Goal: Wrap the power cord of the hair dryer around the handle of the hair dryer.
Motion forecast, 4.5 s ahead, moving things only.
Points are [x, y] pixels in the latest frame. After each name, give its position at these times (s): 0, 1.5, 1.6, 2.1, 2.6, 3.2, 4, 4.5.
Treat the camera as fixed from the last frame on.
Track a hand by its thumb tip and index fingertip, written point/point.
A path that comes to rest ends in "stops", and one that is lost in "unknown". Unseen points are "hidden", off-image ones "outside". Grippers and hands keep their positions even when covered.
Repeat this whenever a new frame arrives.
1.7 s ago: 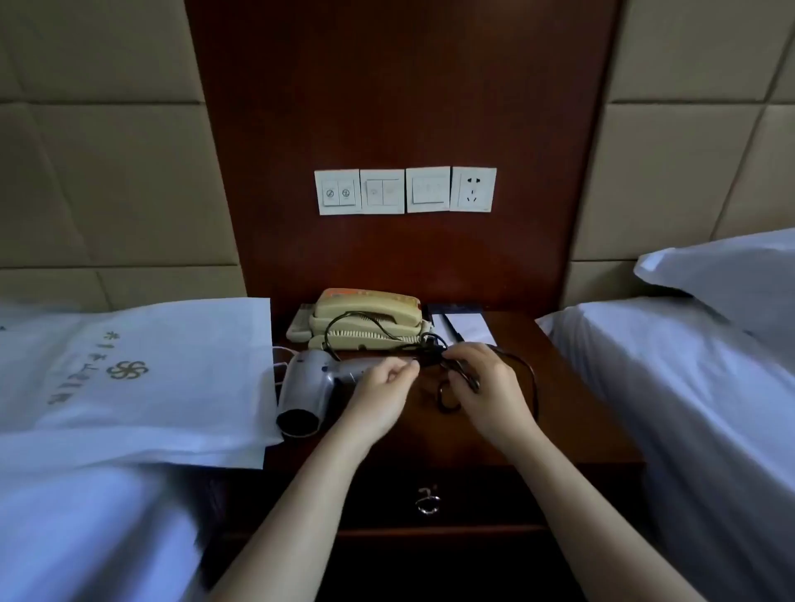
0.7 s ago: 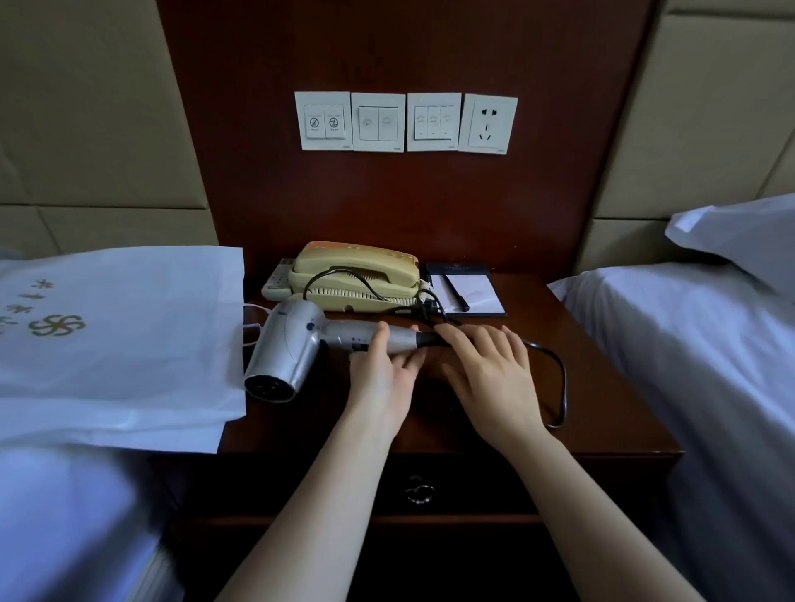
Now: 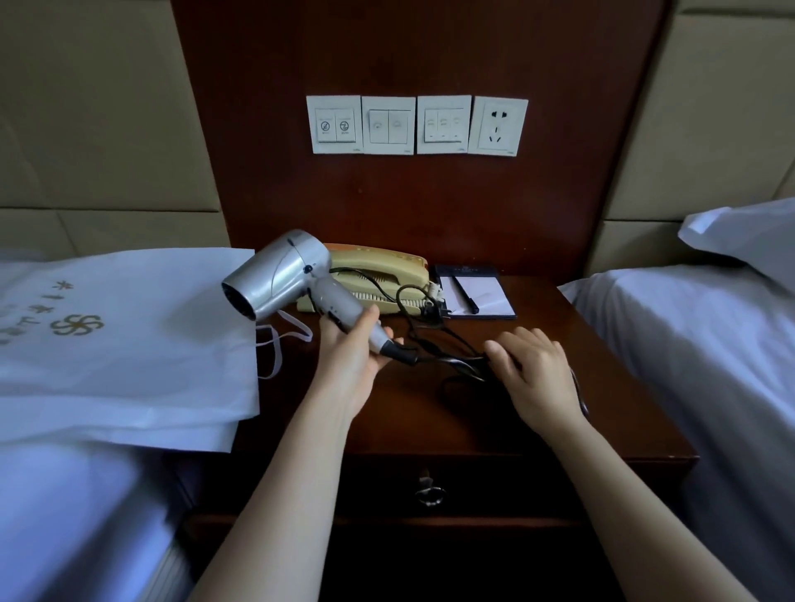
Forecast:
silver hair dryer: [311, 283] [332, 272] [337, 273] [348, 283] [451, 366] [503, 372] [358, 278] [409, 282]
black hair dryer power cord: [479, 367] [464, 375] [463, 363] [521, 336] [518, 316] [487, 328] [444, 344] [486, 337]
left hand: [378, 307]/[360, 297] [355, 333]/[333, 319] [353, 331]/[330, 320] [350, 344]/[331, 324] [409, 370]/[414, 406] [415, 373]/[408, 433] [370, 337]/[342, 298] [387, 333]/[368, 330]
right hand: [490, 339]/[497, 360] [415, 379]/[420, 380] [428, 359]/[439, 374] [510, 299]/[534, 336] [500, 274]/[526, 313] unknown

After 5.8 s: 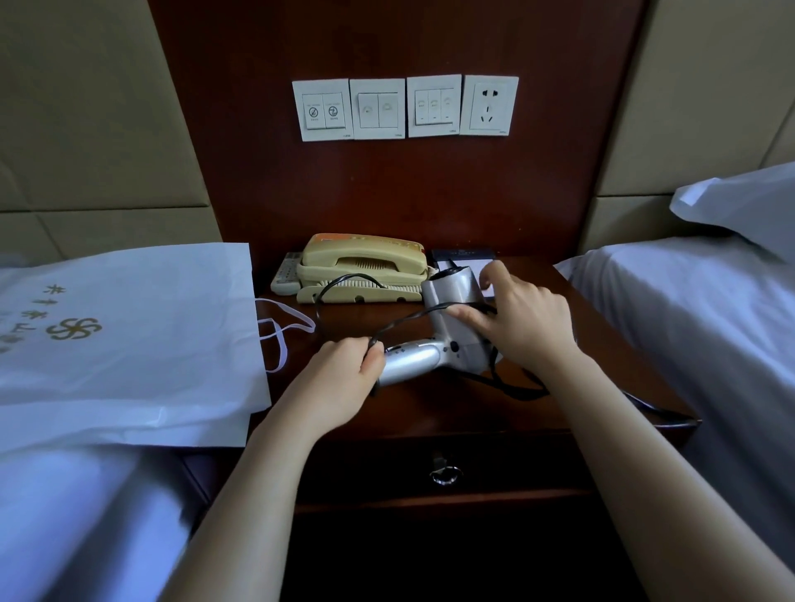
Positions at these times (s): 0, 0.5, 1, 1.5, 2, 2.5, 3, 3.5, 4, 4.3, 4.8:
silver hair dryer: [447, 340] [445, 345] [448, 355] [480, 378] [426, 293] [376, 273] [400, 284] [412, 280] [373, 305] [368, 303] [387, 294]
black hair dryer power cord: [492, 338] [484, 335] [509, 319] [513, 304] [517, 357] [482, 338] [441, 318] [439, 356] [499, 314] [485, 346] [439, 383]
left hand: [379, 339]/[366, 373] [420, 378]/[400, 384] [388, 340]/[361, 381] [411, 352]/[392, 391] [371, 315]/[384, 349] [357, 294]/[369, 308] [414, 331]/[382, 331] [409, 321]/[393, 330] [346, 332]/[336, 350] [341, 326]/[329, 346] [379, 314]/[359, 341]
right hand: [446, 305]/[488, 285] [439, 305]/[480, 310] [461, 299]/[499, 299] [496, 278]/[497, 283] [467, 339]/[475, 334] [455, 324]/[456, 323] [417, 310]/[430, 316] [408, 300]/[418, 321] [518, 275]/[536, 305] [479, 321]/[488, 334] [385, 397]/[394, 391]

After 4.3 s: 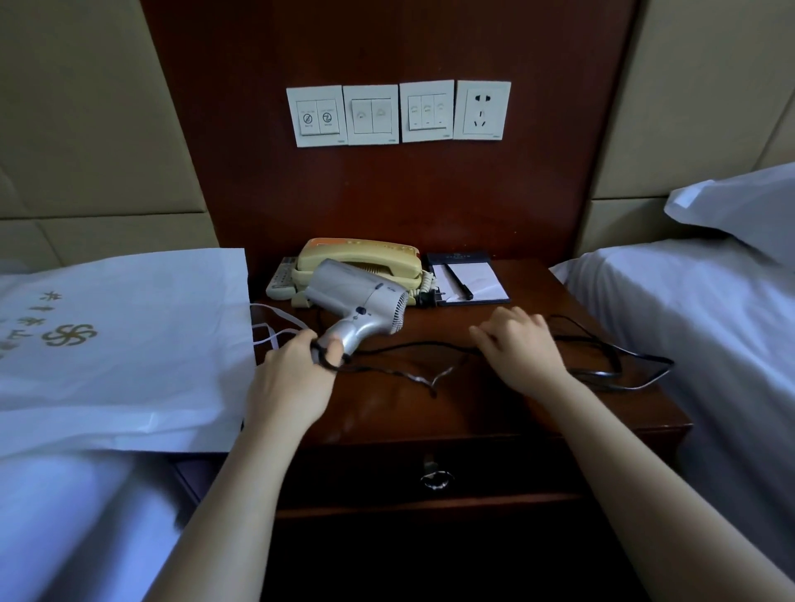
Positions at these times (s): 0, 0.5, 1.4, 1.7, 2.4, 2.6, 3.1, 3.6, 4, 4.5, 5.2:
silver hair dryer: [359, 308] [379, 298] [375, 300] [379, 304] [422, 352] [466, 369] [432, 293] [380, 276] [376, 282] [413, 282] [391, 312]
black hair dryer power cord: [477, 350] [428, 388] [466, 330] [465, 327] [493, 316] [482, 295] [489, 331] [478, 335] [454, 346] [433, 393] [504, 315]
left hand: [332, 332]/[321, 351] [370, 319]/[351, 345] [366, 323]/[343, 341] [373, 329]/[345, 343] [372, 353]/[367, 377] [393, 359]/[382, 396] [393, 329]/[406, 381] [346, 304]/[377, 336] [406, 341]/[355, 323] [390, 327]/[373, 331] [368, 317]/[360, 351]
right hand: [471, 325]/[481, 338] [373, 402]/[383, 396] [445, 318]/[448, 338] [454, 312]/[442, 317] [464, 286]/[502, 310] [487, 280]/[522, 316] [492, 299]/[524, 336] [484, 314]/[501, 332] [439, 333]/[469, 347] [374, 334]/[390, 355] [473, 294]/[517, 317]

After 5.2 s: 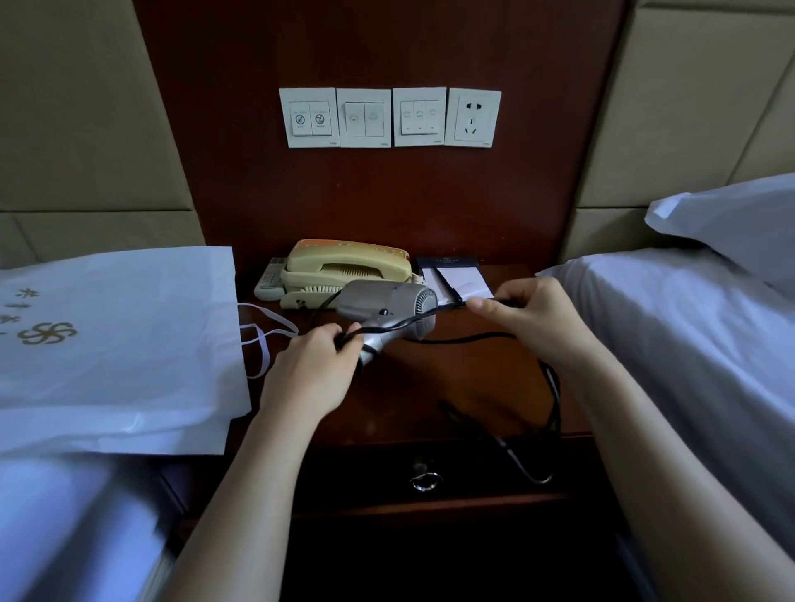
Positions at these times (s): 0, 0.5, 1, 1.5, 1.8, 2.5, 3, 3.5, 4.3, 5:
silver hair dryer: [383, 314] [456, 368] [382, 263] [363, 273] [418, 284] [404, 297] [407, 330] [438, 323] [396, 298] [411, 329]
black hair dryer power cord: [494, 318] [492, 294] [459, 330] [423, 332] [443, 338] [461, 315] [489, 307] [481, 360] [450, 328] [461, 341]
left hand: [360, 318]/[351, 353] [392, 355]/[381, 385] [347, 309]/[386, 343] [316, 314]/[349, 337] [395, 303]/[377, 323] [378, 306]/[354, 298] [355, 330]/[350, 360] [393, 334]/[404, 380] [404, 340]/[370, 327] [393, 326]/[369, 350]
right hand: [464, 297]/[507, 320] [485, 279]/[531, 304] [465, 308]/[498, 327] [415, 308]/[453, 319] [423, 279]/[454, 298] [454, 293]/[466, 300] [493, 290]/[518, 311] [501, 314]/[513, 334] [442, 301]/[460, 306] [452, 313]/[447, 285]

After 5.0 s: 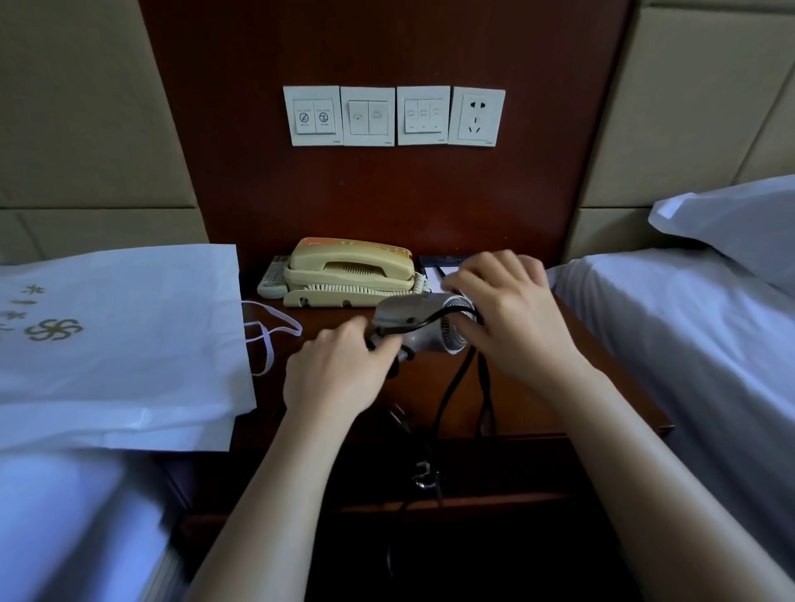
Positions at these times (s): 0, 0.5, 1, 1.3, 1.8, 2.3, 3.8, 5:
silver hair dryer: [415, 328] [403, 326] [418, 341] [432, 361] [434, 324] [404, 291] [385, 272] [447, 339]
black hair dryer power cord: [465, 340] [474, 327] [506, 306] [521, 323] [489, 357] [447, 350] [424, 303] [450, 286]
left hand: [397, 325]/[372, 349] [376, 321]/[354, 354] [377, 329]/[369, 362] [372, 347]/[372, 373] [375, 337]/[393, 375] [359, 322]/[390, 358] [375, 298]/[360, 300] [409, 336]/[391, 329]
right hand: [455, 312]/[450, 284] [491, 295]/[498, 321] [555, 293]/[541, 288] [590, 309]/[574, 297] [501, 326]/[511, 337] [455, 368]/[452, 364] [439, 294]/[454, 317] [455, 295]/[478, 316]

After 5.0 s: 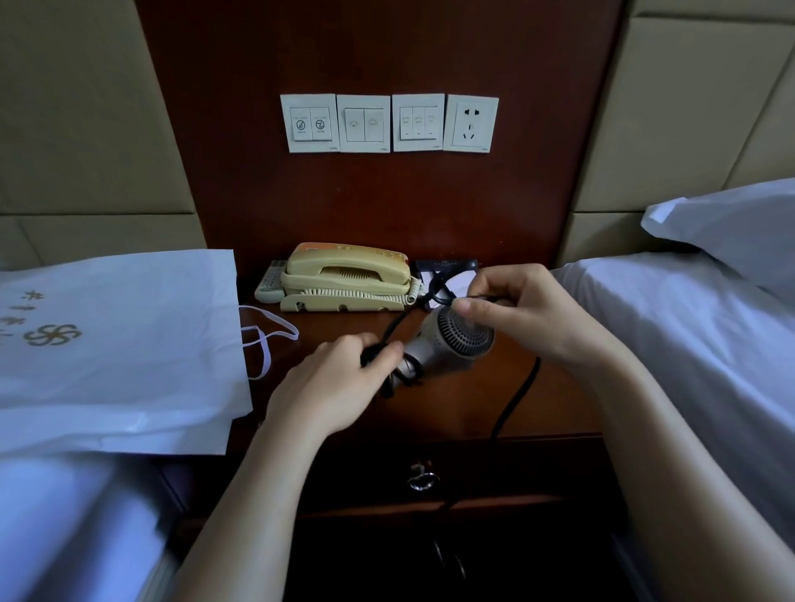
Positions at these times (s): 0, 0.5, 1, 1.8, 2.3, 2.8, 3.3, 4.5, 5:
silver hair dryer: [440, 343] [439, 372] [400, 305] [401, 311] [419, 356] [437, 355] [425, 308] [442, 368] [466, 354]
black hair dryer power cord: [442, 290] [388, 384] [357, 359] [388, 348] [403, 346] [399, 315] [379, 361] [412, 354] [416, 357]
left hand: [402, 340]/[385, 333] [381, 361]/[372, 401] [350, 318]/[356, 357] [362, 322]/[354, 352] [442, 361]/[393, 364] [395, 340]/[377, 340] [365, 319]/[400, 374] [442, 348]/[417, 371] [417, 337]/[403, 345]
right hand: [446, 299]/[470, 320] [528, 281]/[557, 323] [489, 332]/[518, 369] [414, 323]/[428, 346] [393, 315]/[414, 344] [467, 283]/[491, 313] [487, 327]/[511, 355] [407, 311]/[429, 336] [444, 293]/[490, 317]

